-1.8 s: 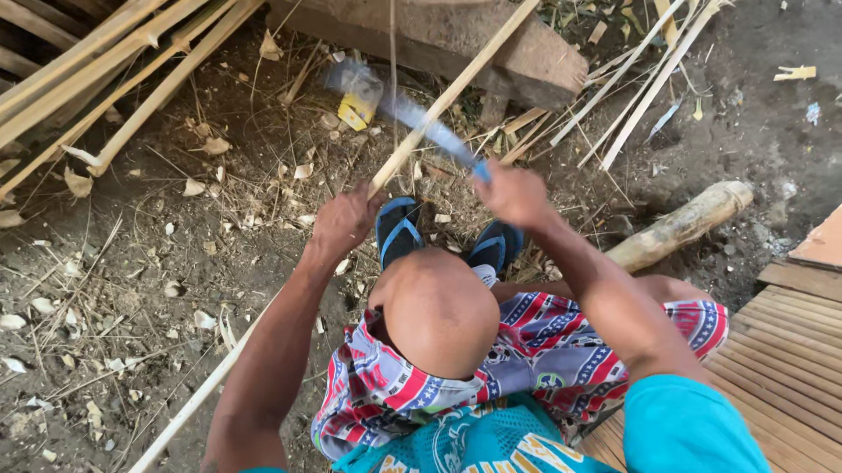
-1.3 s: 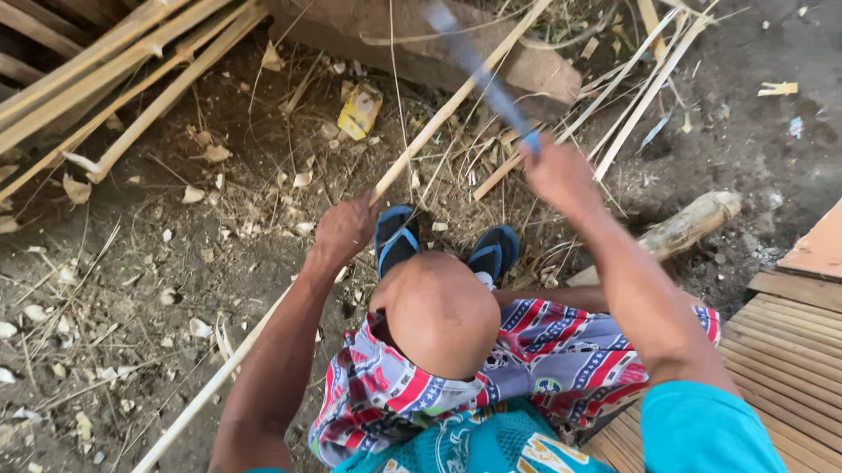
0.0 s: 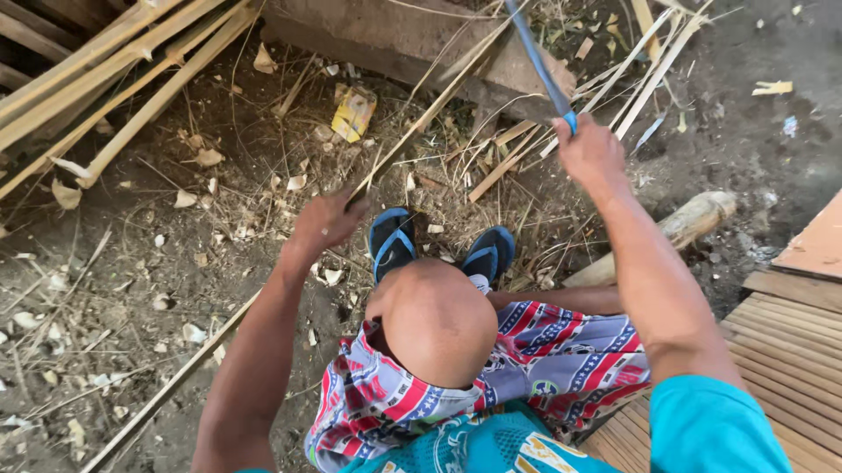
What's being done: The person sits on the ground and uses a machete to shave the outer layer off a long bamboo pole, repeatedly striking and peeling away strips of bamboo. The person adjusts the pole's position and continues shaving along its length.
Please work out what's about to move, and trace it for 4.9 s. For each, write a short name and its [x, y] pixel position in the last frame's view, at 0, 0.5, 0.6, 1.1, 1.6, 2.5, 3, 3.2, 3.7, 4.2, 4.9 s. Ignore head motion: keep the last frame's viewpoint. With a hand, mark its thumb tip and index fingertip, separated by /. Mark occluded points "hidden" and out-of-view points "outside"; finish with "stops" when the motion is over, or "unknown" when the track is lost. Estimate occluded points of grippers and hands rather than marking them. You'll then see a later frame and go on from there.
blue-handled machete: [539, 66] [399, 149] [458, 92] [527, 69] [511, 84] [508, 82] [404, 161] [516, 80] [497, 84] [408, 161] [478, 79]
long bamboo strip: [355, 194] [376, 170] [361, 185] [388, 191] [341, 201] [362, 197] [364, 199] [359, 210] [365, 209] [359, 200] [361, 176]
left hand: [369, 197]/[353, 189] [384, 171]/[384, 174] [367, 197]/[363, 186] [424, 148]/[430, 154] [343, 213]/[338, 206] [363, 207]/[350, 213] [366, 209]/[364, 204] [361, 219]/[358, 215] [367, 214]/[363, 211] [355, 210]/[351, 206] [402, 131]/[410, 108]
right hand: [558, 119]/[576, 130] [458, 187]/[477, 181] [499, 148]/[516, 153] [539, 119]/[553, 134] [534, 141]/[536, 146] [533, 141]/[547, 152] [464, 205]/[481, 193] [522, 136]/[543, 147] [505, 145]/[519, 164] [475, 184]/[491, 181] [498, 144]/[514, 150]

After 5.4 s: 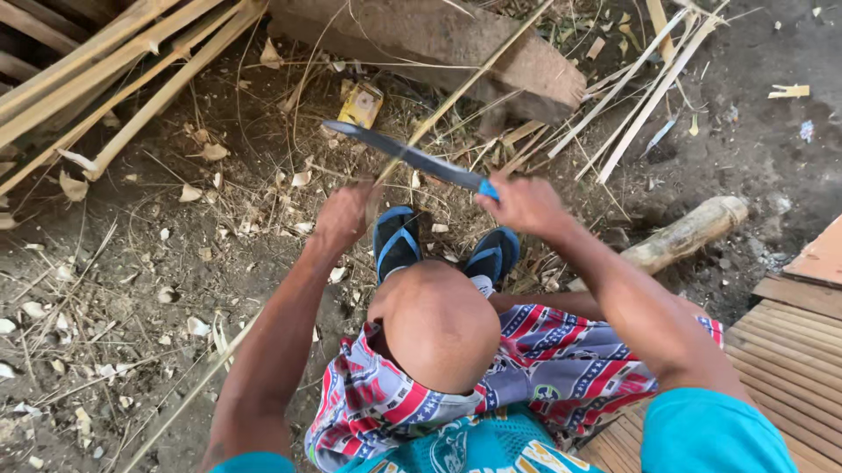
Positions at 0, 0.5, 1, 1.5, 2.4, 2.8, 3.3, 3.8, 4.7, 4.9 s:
blue-handled machete: [417, 159] [409, 159] [555, 77] [417, 180] [587, 72] [454, 125] [438, 162] [563, 79] [547, 83] [524, 86]
long bamboo strip: [376, 184] [380, 184] [372, 197] [383, 191] [386, 193] [396, 182] [393, 191] [404, 165] [398, 144] [403, 159]
left hand: [374, 187]/[366, 177] [385, 189]/[382, 195] [370, 206]/[364, 203] [384, 202]/[370, 192] [383, 207]/[378, 204] [404, 191]/[398, 192] [399, 196]/[388, 201] [451, 126]/[440, 96] [463, 98]/[448, 100] [462, 119]/[458, 124]
right hand: [492, 181]/[511, 187] [476, 189]/[494, 183] [563, 133]/[581, 145] [486, 202]/[503, 196] [587, 115]/[595, 132] [498, 185]/[514, 185] [501, 203]/[519, 197] [575, 133]/[589, 144] [551, 142]/[567, 153] [532, 157]/[552, 156]

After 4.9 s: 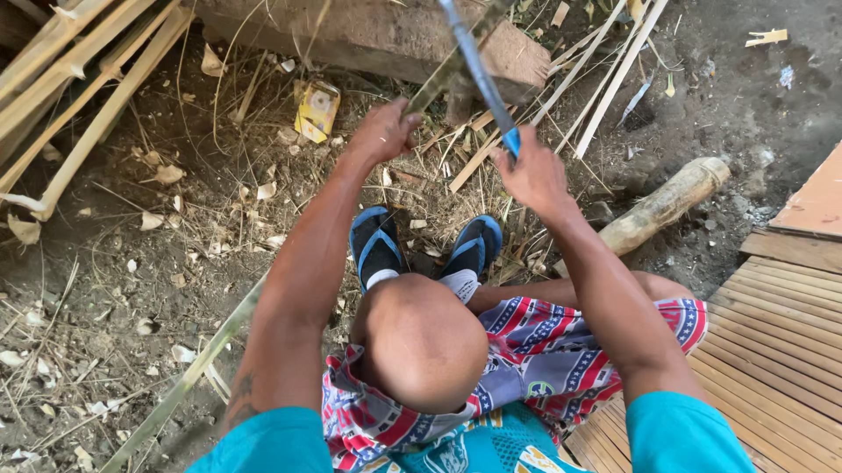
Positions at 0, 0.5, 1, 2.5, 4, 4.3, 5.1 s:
blue-handled machete: [479, 74] [453, 90] [463, 80] [358, 201] [431, 92] [443, 92] [490, 65]
long bamboo strip: [360, 163] [332, 180] [346, 199] [340, 198] [324, 203] [317, 210] [337, 191]
left hand: [417, 115]/[414, 120] [367, 167]/[361, 184] [351, 202]/[349, 204] [335, 207]/[336, 221] [325, 210]/[317, 202] [306, 222]/[305, 215] [337, 197]/[333, 192]
right hand: [494, 149]/[516, 145] [490, 162]/[506, 154] [486, 142]/[509, 148] [427, 223]/[448, 211] [456, 166]/[476, 167] [486, 154]/[509, 156] [516, 127]/[540, 130]

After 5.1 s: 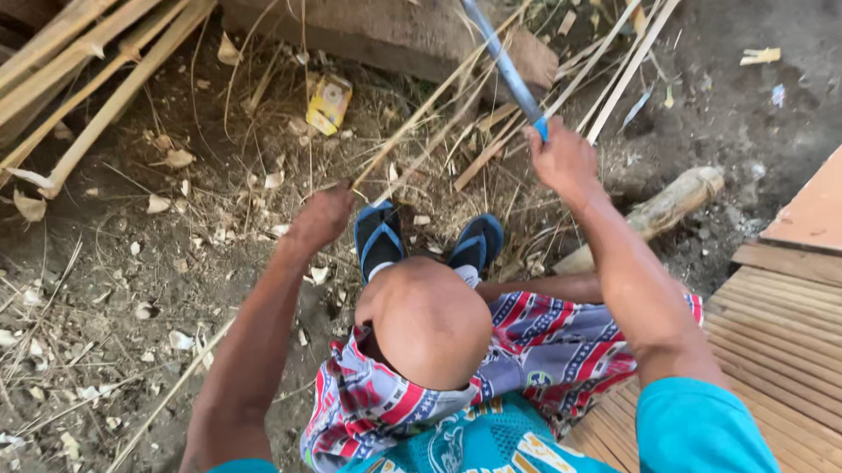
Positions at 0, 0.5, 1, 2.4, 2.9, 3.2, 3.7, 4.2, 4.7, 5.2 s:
blue-handled machete: [507, 68] [474, 73] [466, 90] [562, 57] [422, 145] [471, 82] [493, 80] [414, 121] [502, 73] [407, 156]
long bamboo strip: [353, 187] [363, 184] [358, 193] [366, 183] [387, 176] [359, 198] [330, 187] [350, 166] [348, 176] [351, 181]
left hand: [353, 192]/[349, 188] [369, 171]/[374, 146] [360, 197]/[351, 195] [367, 196]/[354, 189] [387, 182]/[386, 197] [360, 205]/[360, 213] [341, 202]/[330, 201] [374, 150]/[361, 150] [366, 169]/[357, 159] [351, 188]/[340, 188]
right hand: [530, 128]/[553, 132] [494, 139]/[513, 148] [498, 149]/[521, 146] [557, 115]/[573, 125] [472, 195]/[491, 185] [512, 137]/[529, 141] [516, 146]/[534, 151] [472, 169]/[493, 167] [514, 134]/[530, 143] [470, 179]/[495, 175]

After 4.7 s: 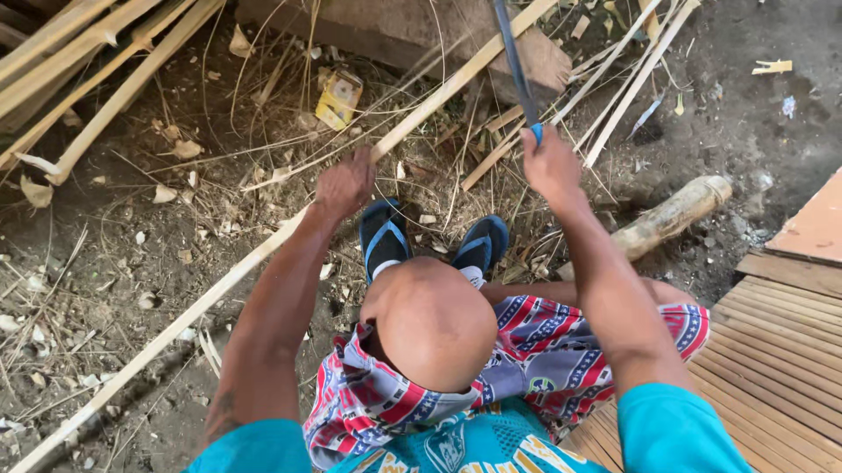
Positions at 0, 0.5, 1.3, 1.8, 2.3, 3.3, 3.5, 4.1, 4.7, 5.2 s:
blue-handled machete: [516, 70] [416, 150] [388, 164] [593, 55] [442, 104] [462, 99] [512, 78] [529, 75] [506, 72] [434, 107]
long bamboo strip: [355, 168] [358, 173] [357, 172] [351, 181] [359, 167] [362, 182] [357, 185] [368, 177] [368, 169] [374, 177]
left hand: [374, 162]/[365, 151] [358, 180]/[346, 180] [365, 177]/[363, 186] [354, 182]/[347, 181] [370, 167]/[357, 179] [371, 187]/[355, 191] [359, 202]/[363, 189] [366, 186]/[361, 163] [393, 151]/[395, 140] [394, 160]/[391, 155]
right hand: [526, 132]/[540, 141] [480, 176]/[504, 173] [450, 205]/[469, 193] [583, 112]/[592, 124] [479, 177]/[499, 171] [494, 173]/[508, 178] [529, 155]/[547, 157] [541, 142]/[563, 147] [521, 146]/[536, 153] [468, 178]/[486, 172]

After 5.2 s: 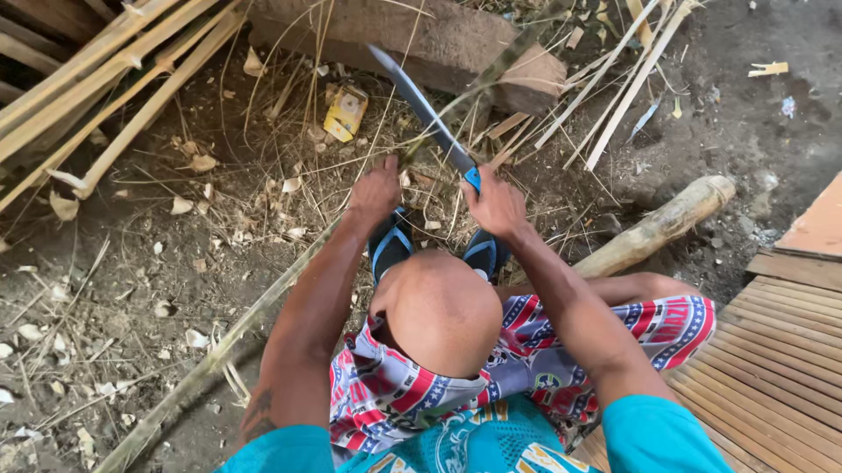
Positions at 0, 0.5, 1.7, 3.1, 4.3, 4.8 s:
blue-handled machete: [429, 118] [419, 153] [404, 173] [414, 162] [540, 67] [462, 87]
long bamboo strip: [374, 187] [363, 188] [371, 191] [361, 186] [363, 176] [358, 174]
left hand: [393, 170]/[390, 166] [369, 191]/[368, 191] [371, 199]/[359, 195] [366, 190]/[362, 194] [390, 163]/[379, 169] [387, 167]/[376, 168]
right hand: [464, 185]/[482, 179] [473, 200]/[490, 188] [461, 210]/[482, 204] [466, 199]/[483, 186] [543, 127]/[556, 135] [484, 161]/[501, 164]

